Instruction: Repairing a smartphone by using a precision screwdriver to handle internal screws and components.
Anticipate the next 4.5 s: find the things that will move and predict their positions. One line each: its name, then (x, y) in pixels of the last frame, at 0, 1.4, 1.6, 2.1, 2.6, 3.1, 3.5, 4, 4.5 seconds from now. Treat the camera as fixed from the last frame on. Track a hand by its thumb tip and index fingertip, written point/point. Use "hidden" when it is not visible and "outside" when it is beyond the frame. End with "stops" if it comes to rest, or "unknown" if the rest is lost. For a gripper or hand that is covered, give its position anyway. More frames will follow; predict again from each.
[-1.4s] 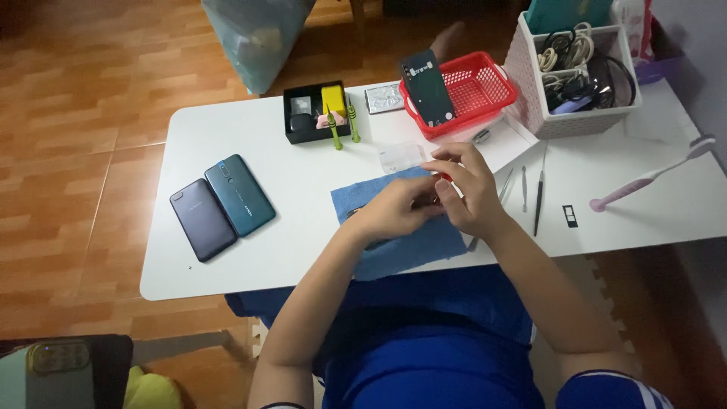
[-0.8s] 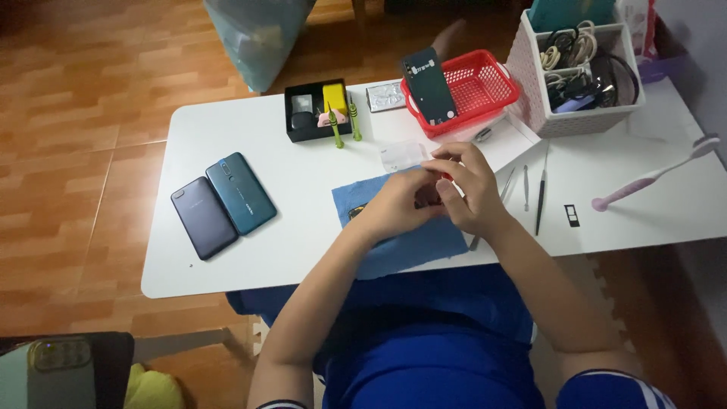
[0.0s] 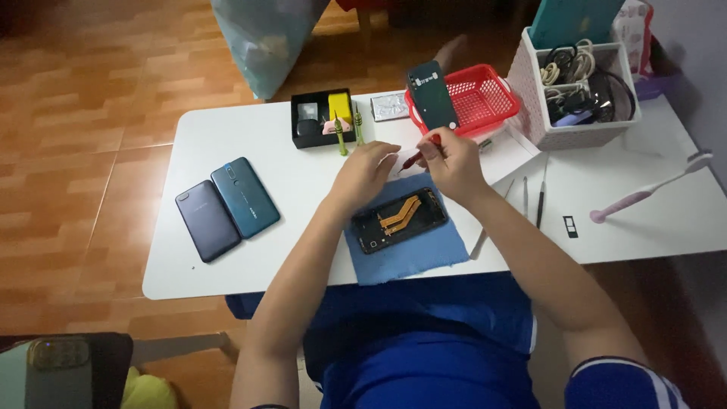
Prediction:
red precision screwdriver: (423, 152) (420, 156) (418, 157) (419, 157) (475, 137) (507, 119) (488, 128) (443, 147) (441, 148)
small silver magnet: (485, 144) (485, 144) (485, 144) (485, 144) (485, 144) (485, 144) (458, 154) (405, 177) (404, 174)
left hand: (392, 157)/(401, 150) (389, 161)/(397, 155) (390, 161)/(397, 155) (389, 162)/(396, 156) (387, 163)/(396, 157) (388, 163)/(397, 156) (407, 171)/(406, 149) (420, 179)/(422, 161) (416, 177)/(415, 160)
right hand: (418, 140)/(419, 150) (415, 148)/(417, 154) (412, 151)/(414, 159) (411, 150)/(414, 159) (469, 116)/(470, 126) (511, 90)/(512, 111) (514, 87)/(500, 114) (466, 118)/(451, 137) (469, 121)/(452, 137)

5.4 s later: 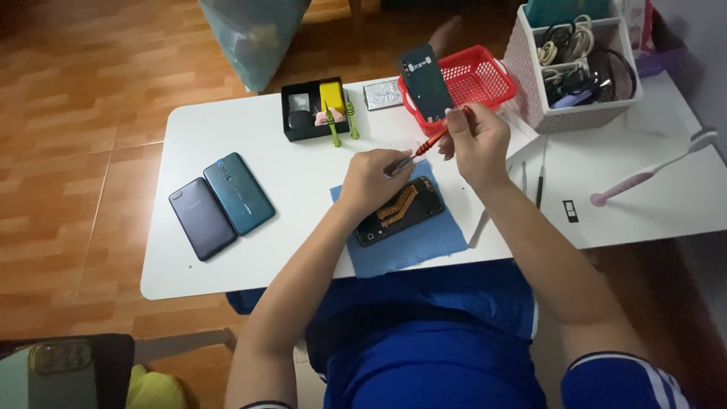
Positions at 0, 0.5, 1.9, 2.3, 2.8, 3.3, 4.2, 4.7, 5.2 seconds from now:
red precision screwdriver: (435, 137) (444, 154) (426, 153) (433, 158) (433, 150) (490, 108) (420, 139) stops
small silver magnet: (400, 166) (409, 170) (391, 160) (397, 163) (400, 162) (490, 164) stops
left hand: (412, 167)/(409, 152) (423, 172)/(419, 158) (408, 157)/(407, 148) (410, 159)/(413, 148) (411, 164)/(410, 141) (383, 144)/(386, 136) (387, 148)/(390, 144) stops
right hand: (454, 106)/(448, 126) (442, 108)/(442, 139) (420, 153)/(418, 150) (425, 138)/(441, 161) (401, 156)/(413, 160) (482, 114)/(478, 120) (401, 143)/(402, 156) (395, 150)/(398, 152) (400, 146)/(404, 153)

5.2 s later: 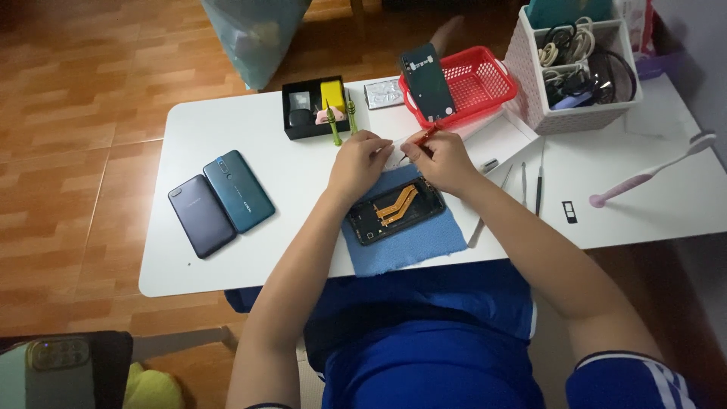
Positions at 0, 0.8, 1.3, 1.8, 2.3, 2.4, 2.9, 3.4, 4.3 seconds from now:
red precision screwdriver: (421, 140) (422, 139) (422, 140) (433, 130) (439, 126) (439, 126) (442, 126) (437, 129) (432, 138)
left hand: (388, 146)/(391, 143) (388, 149)/(391, 143) (397, 158)/(395, 142) (393, 158)/(398, 138) (407, 162)/(408, 159) (407, 164)/(407, 158) (409, 162)/(408, 159) (406, 165)/(404, 161) (404, 164)/(404, 165)
right hand: (401, 145)/(404, 152) (403, 143)/(405, 151) (403, 145)/(405, 155) (413, 132)/(412, 148) (422, 125)/(415, 144) (422, 125)/(416, 143) (422, 125)/(416, 143) (416, 133)/(414, 147) (404, 146)/(406, 151)

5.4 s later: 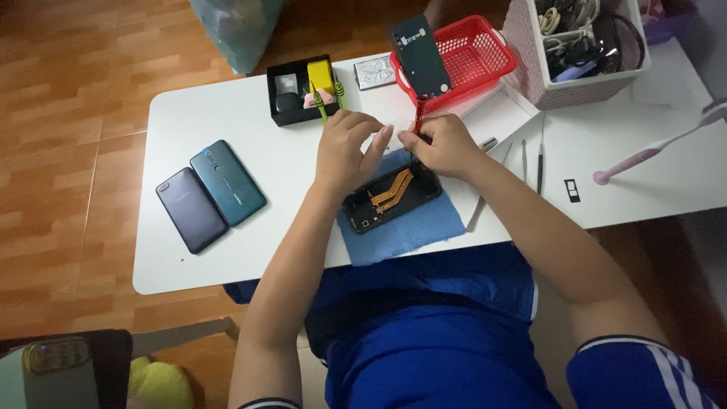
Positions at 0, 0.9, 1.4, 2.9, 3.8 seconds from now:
red precision screwdriver: (418, 120) (418, 120) (424, 117) (448, 119) (448, 119)
left hand: (392, 128)/(386, 131) (392, 128)/(384, 135) (398, 151)/(395, 144) (396, 134)/(401, 128) (399, 134)/(401, 129)
right hand: (400, 133)/(405, 146) (398, 132)/(406, 148) (400, 125)/(413, 148) (427, 124)/(407, 125) (422, 124)/(408, 123)

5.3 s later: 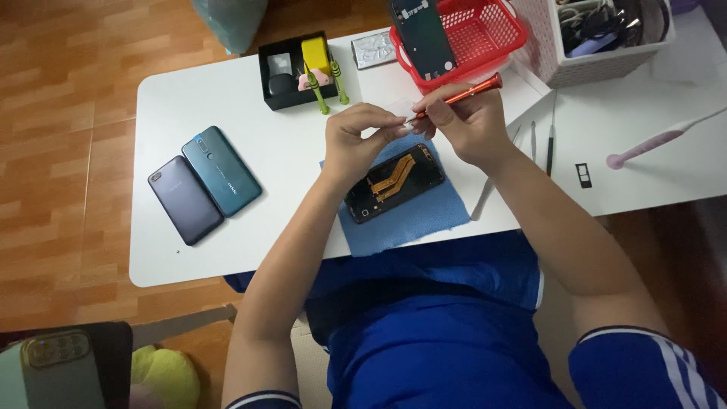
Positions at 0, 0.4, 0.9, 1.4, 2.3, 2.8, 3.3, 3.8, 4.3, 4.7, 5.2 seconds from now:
red precision screwdriver: (457, 98) (453, 104) (447, 109) (455, 93) (434, 121) stops
left hand: (409, 127)/(405, 116) (407, 124)/(405, 116) (405, 123)/(401, 119) (404, 118)/(386, 73) (378, 96)/(386, 94) (415, 122)/(420, 114) stops
right hand: (426, 103)/(416, 110) (421, 107)/(415, 114) (411, 112)/(409, 120) (422, 96)/(429, 131) (413, 127)/(425, 149) (409, 133)/(426, 152) stops

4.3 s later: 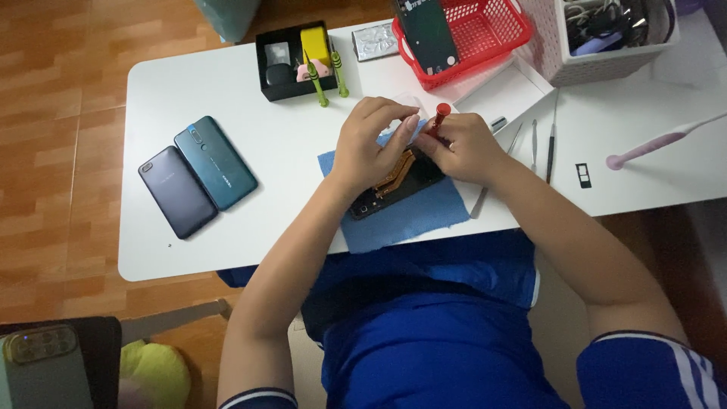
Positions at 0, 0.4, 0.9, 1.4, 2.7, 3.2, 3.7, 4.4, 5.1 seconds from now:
red precision screwdriver: (437, 123) (436, 123) (435, 122) (433, 122) (424, 137) stops
left hand: (414, 118)/(420, 111) (416, 117)/(419, 108) (416, 121)/(419, 112) (436, 139)/(429, 120) (446, 156)/(431, 131) (441, 153)/(434, 133) (432, 147)/(435, 123) (438, 154)/(430, 132) (440, 154)/(442, 123)
right hand: (409, 133)/(424, 149) (408, 134)/(423, 149) (406, 132)/(422, 149) (409, 141)/(437, 146) (411, 119)/(418, 114) stops

